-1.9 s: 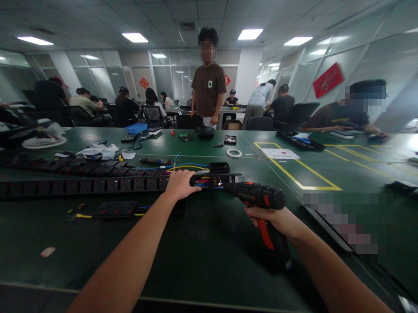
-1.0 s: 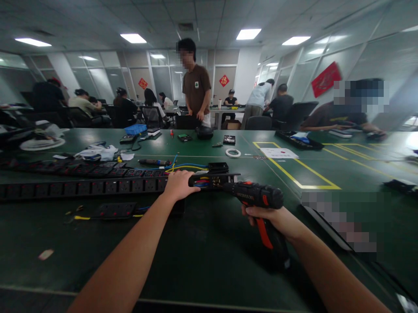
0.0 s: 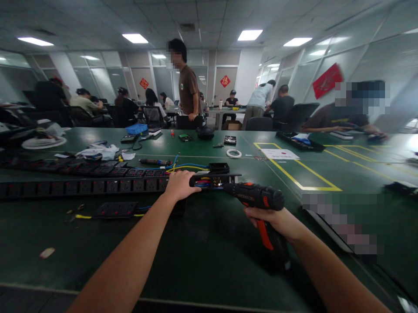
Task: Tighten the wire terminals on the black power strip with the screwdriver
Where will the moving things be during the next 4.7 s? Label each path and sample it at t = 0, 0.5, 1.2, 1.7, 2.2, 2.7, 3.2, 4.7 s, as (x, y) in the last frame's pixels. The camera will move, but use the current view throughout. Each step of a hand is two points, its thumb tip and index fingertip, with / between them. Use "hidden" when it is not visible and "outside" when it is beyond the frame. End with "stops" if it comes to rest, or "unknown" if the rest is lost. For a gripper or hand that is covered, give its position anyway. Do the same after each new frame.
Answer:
right hand: (245, 211)/(249, 215) (246, 211)/(245, 209) (245, 211)/(246, 212) (244, 211)/(250, 216) (244, 212)/(249, 214) (246, 211)/(243, 209) (245, 210)/(243, 210) (243, 211)/(251, 218)

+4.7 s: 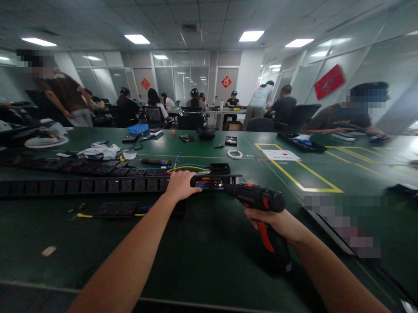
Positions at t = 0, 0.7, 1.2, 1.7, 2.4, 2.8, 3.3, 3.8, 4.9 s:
right hand: (244, 212)/(251, 219) (246, 211)/(243, 211) (245, 211)/(247, 215) (244, 211)/(250, 217) (247, 211)/(244, 210) (246, 211)/(243, 210) (245, 212)/(246, 214) (244, 212)/(249, 218) (246, 211)/(243, 211)

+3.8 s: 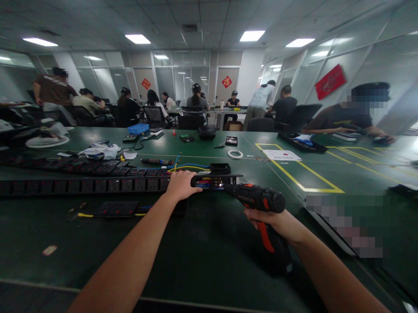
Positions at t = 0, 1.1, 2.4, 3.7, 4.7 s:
right hand: (245, 212)/(250, 218) (246, 212)/(244, 211) (245, 212)/(249, 217) (246, 212)/(247, 214) (245, 212)/(250, 218)

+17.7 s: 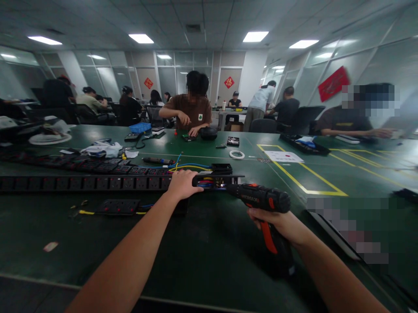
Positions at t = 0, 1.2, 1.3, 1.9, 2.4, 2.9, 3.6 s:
right hand: (249, 211)/(254, 218) (250, 210)/(248, 212) (251, 211)/(248, 211) (250, 210)/(254, 217) (250, 211)/(256, 219) (251, 210)/(251, 214) (251, 209)/(248, 210)

